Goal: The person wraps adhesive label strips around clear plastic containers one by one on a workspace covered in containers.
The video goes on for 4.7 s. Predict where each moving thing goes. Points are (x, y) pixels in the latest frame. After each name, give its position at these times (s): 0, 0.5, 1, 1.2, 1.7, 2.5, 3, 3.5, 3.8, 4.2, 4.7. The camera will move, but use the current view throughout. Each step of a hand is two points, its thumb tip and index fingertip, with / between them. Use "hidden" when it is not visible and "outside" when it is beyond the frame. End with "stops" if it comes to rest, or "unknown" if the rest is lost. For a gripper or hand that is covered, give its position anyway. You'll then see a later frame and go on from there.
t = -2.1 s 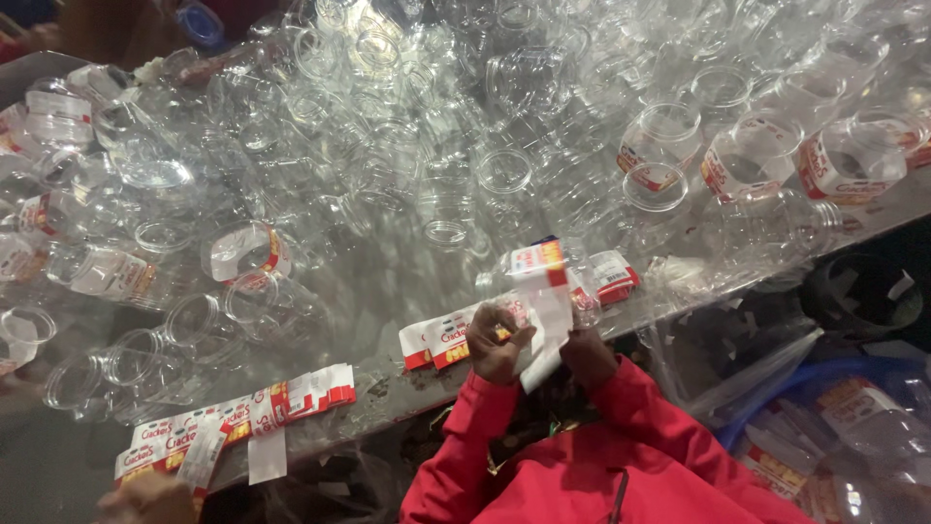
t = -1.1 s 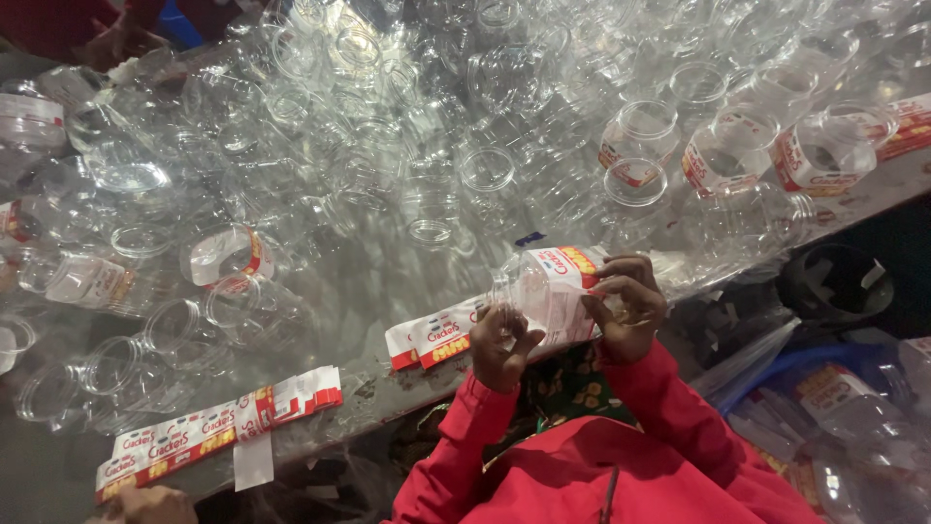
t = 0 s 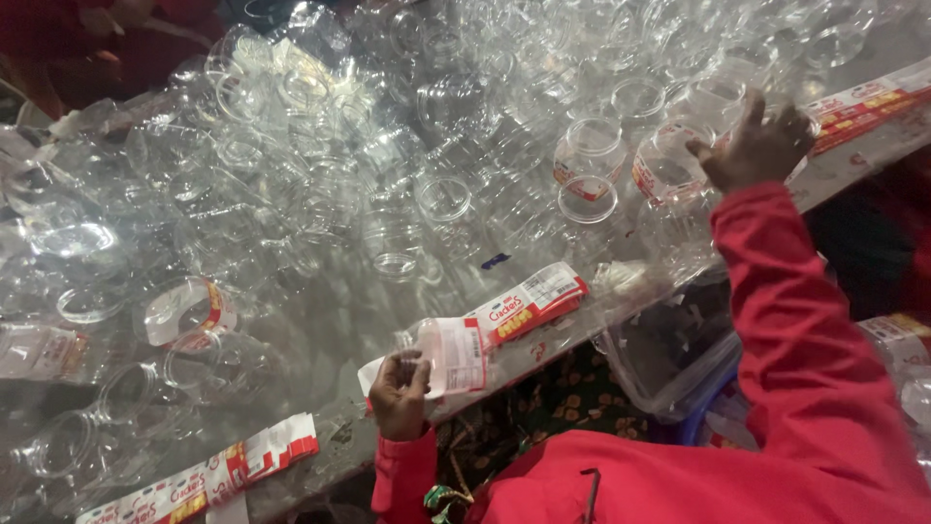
clear plastic jar: (444, 357) (450, 359) outside hidden hidden hidden hidden hidden hidden hidden hidden
red and white Crackers label strip: (460, 357) (461, 358) (10, 332) hidden hidden hidden hidden hidden hidden hidden hidden
labeled clear plastic jar: (764, 143) (714, 94) (402, 128) (59, 166) hidden hidden hidden hidden hidden hidden hidden
labeled clear plastic jar: (675, 163) (658, 150) (287, 171) outside hidden hidden hidden hidden hidden hidden hidden
red and white Crackers label strip: hidden hidden hidden hidden (446, 343) (474, 334) (465, 379) (426, 407) (427, 466) (445, 460) (445, 458)
left hand: (423, 364)/(418, 355) (424, 361)/(420, 353) (116, 453)/(21, 479) (183, 428)/(114, 437) (379, 394)/(374, 379) (446, 356)/(447, 353) (458, 383)/(452, 371) (509, 378)/(497, 368) (528, 385)/(525, 387) (528, 389)/(528, 391) (537, 395)/(539, 399)
right hand: (690, 140)/(756, 95) (683, 111)/(714, 65) unknown

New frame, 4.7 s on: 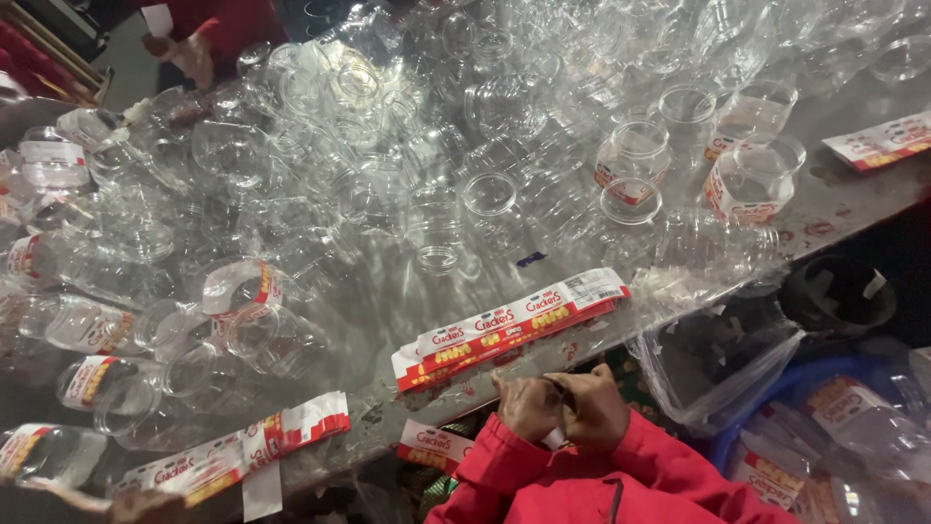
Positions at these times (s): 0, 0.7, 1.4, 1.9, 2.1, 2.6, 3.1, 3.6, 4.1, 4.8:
clear plastic jar: (435, 227) (435, 227) (435, 227) (435, 227) (435, 227) (435, 227) (435, 227) (490, 249) (516, 317) (518, 326)
red and white Crackers label strip: (463, 448) (513, 378) (557, 409) (471, 449) (472, 446) (492, 426) (618, 382) (615, 374) (534, 333) (520, 320)
left hand: (559, 399)/(560, 403) (467, 351)/(465, 340) (540, 398)/(537, 394) (555, 402)/(551, 410) (557, 400)/(555, 406) (584, 386)/(582, 386) (560, 268)/(552, 241) (510, 271)/(499, 274) (481, 321)/(484, 313) (479, 307)/(475, 304)
right hand: (558, 406)/(544, 374) (557, 419)/(550, 404) (590, 399)/(598, 393) (567, 407)/(560, 401) (578, 397)/(580, 392) (629, 367)/(629, 335) (637, 379)/(628, 367) (621, 360)/(602, 339) (544, 333)/(537, 306) (544, 315)/(539, 295)

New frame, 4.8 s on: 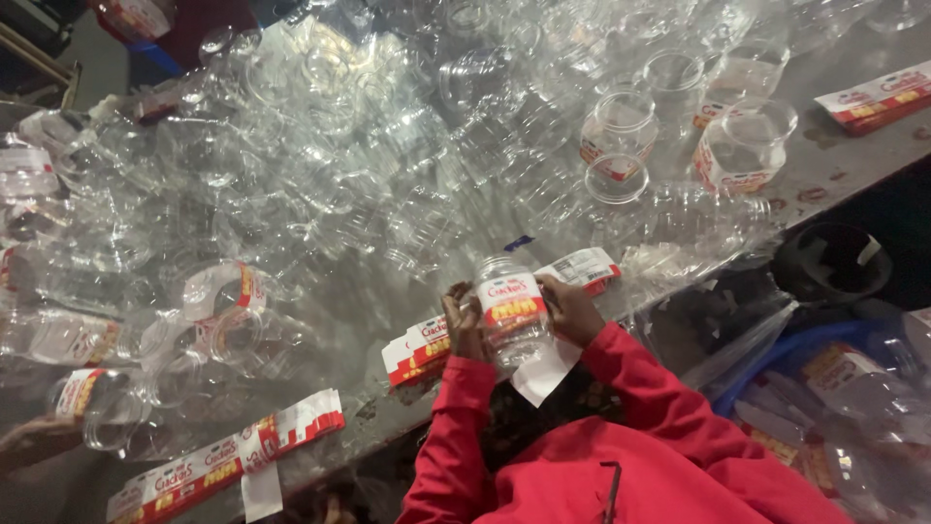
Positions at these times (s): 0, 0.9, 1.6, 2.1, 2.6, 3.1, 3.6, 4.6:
clear plastic jar: (512, 309) (539, 297) (477, 338) (433, 354) (445, 364) (331, 394) outside hidden
red and white Crackers label strip: (514, 303) (551, 288) (483, 340) (439, 358) (451, 366) (344, 390) outside hidden
labeled clear plastic jar: (742, 147) (742, 147) (742, 147) (742, 147) (666, 166) (577, 138) outside hidden
labeled clear plastic jar: (742, 83) (742, 83) (742, 83) (730, 90) (732, 69) (699, 23) hidden hidden
labeled clear plastic jar: (618, 131) (618, 131) (618, 131) (618, 131) (611, 122) (547, 69) hidden hidden
red and white Crackers label strip: hidden hidden hidden hidden hidden (461, 311) (461, 311) (496, 314)
left hand: (472, 291)/(468, 287) (527, 324)/(509, 326) (428, 326)/(430, 326) (378, 341)/(364, 330) (393, 347)/(383, 332) (299, 406)/(286, 391) (280, 418)/(268, 409) (481, 334)/(482, 328)
right hand: (538, 297)/(533, 277) (566, 309)/(582, 301) (678, 180)/(668, 173) (722, 131)/(732, 65) (663, 114)/(647, 111) (587, 55)/(574, 44) (241, 276)/(172, 274) (534, 321)/(515, 301)

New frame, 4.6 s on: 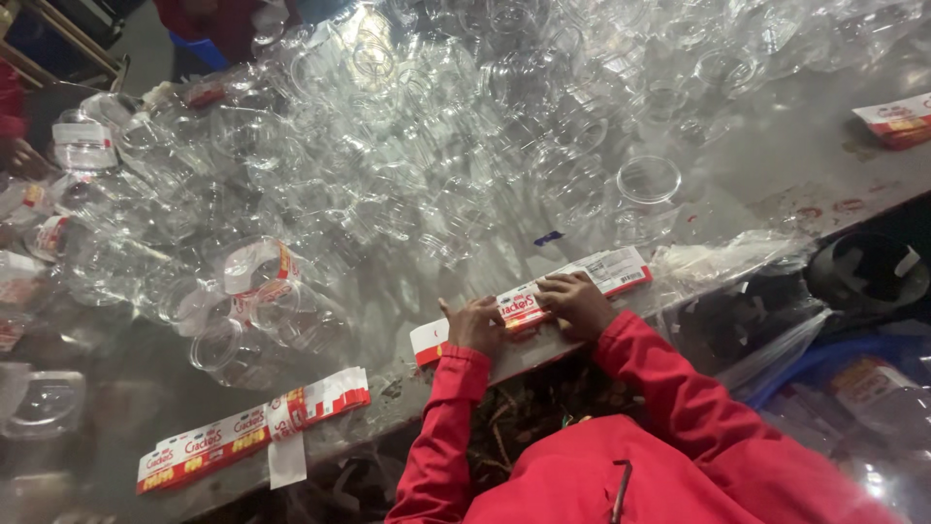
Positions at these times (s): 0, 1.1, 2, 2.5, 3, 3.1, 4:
red and white Crackers label strip: (527, 304) (461, 401) (516, 365) (484, 389) (467, 400) (468, 399) (496, 413)
left hand: (503, 328)/(504, 322) (537, 382)/(529, 376) (507, 347)/(511, 341) (471, 375)/(455, 351) (558, 396)/(554, 388) (548, 387)/(548, 382) (543, 378)/(552, 376)
right hand: (556, 317)/(537, 296) (541, 364)/(534, 351) (548, 386)/(539, 365) (555, 397)/(559, 389) (559, 381)/(564, 378) (558, 380)/(557, 375) (698, 362)/(698, 339)

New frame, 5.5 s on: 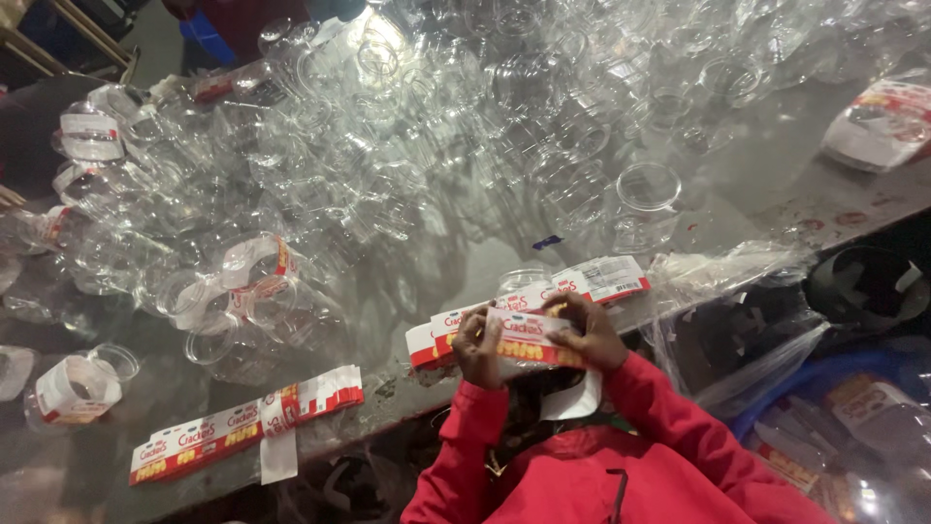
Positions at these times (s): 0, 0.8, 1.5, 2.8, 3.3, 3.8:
red and white Crackers label strip: (535, 335) (536, 301) (566, 298) (562, 282) (459, 225) (491, 294)
clear plastic jar: (527, 317) (535, 325) (554, 305) (547, 284) (449, 231) (480, 293)
labeled clear plastic jar: hidden (875, 143) (875, 143) (875, 143) (875, 143) (828, 157)
left hand: (499, 321)/(501, 326) (494, 299)/(498, 284) (545, 346)/(522, 349) (554, 301)/(536, 308) (452, 249)/(442, 251) (453, 271)/(427, 250)
right hand: (550, 333)/(548, 308) (556, 320)/(554, 298) (570, 344)/(619, 295) (655, 266)/(729, 208) (627, 193)/(649, 159) (813, 156)/(826, 121)

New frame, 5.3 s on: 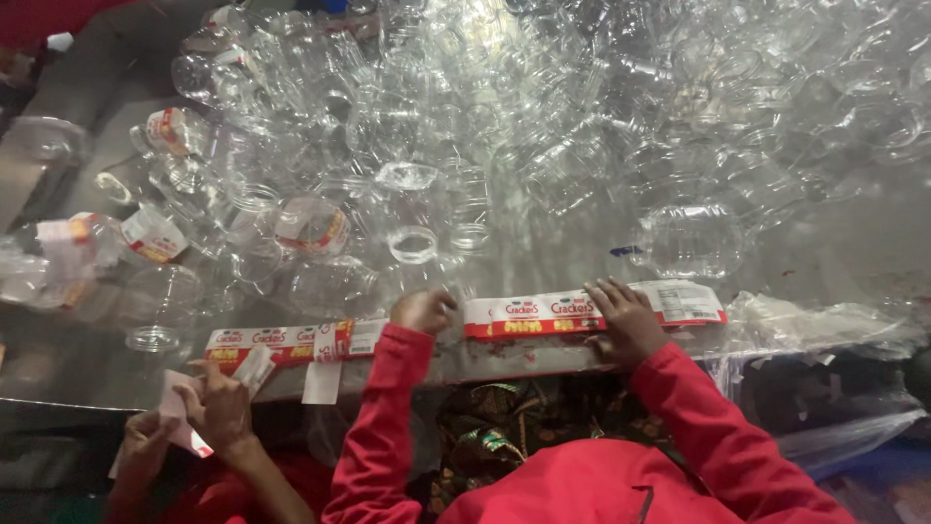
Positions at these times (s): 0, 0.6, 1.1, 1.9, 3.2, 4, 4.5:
red and white Crackers label strip: (589, 307) (593, 305) (587, 308) (516, 368) (567, 380) (521, 395) (540, 398)
left hand: (452, 308)/(455, 298) (545, 325)/(542, 298) (545, 327)/(545, 325) (568, 370)/(567, 344) (591, 366)/(587, 367) (585, 395)/(580, 372) (603, 401)/(607, 392)
right hand: (592, 336)/(585, 288) (592, 332)/(591, 291) (599, 327)/(590, 302) (574, 365)/(577, 351) (665, 355)/(653, 343) (598, 414)/(599, 398) (654, 400)/(625, 373)

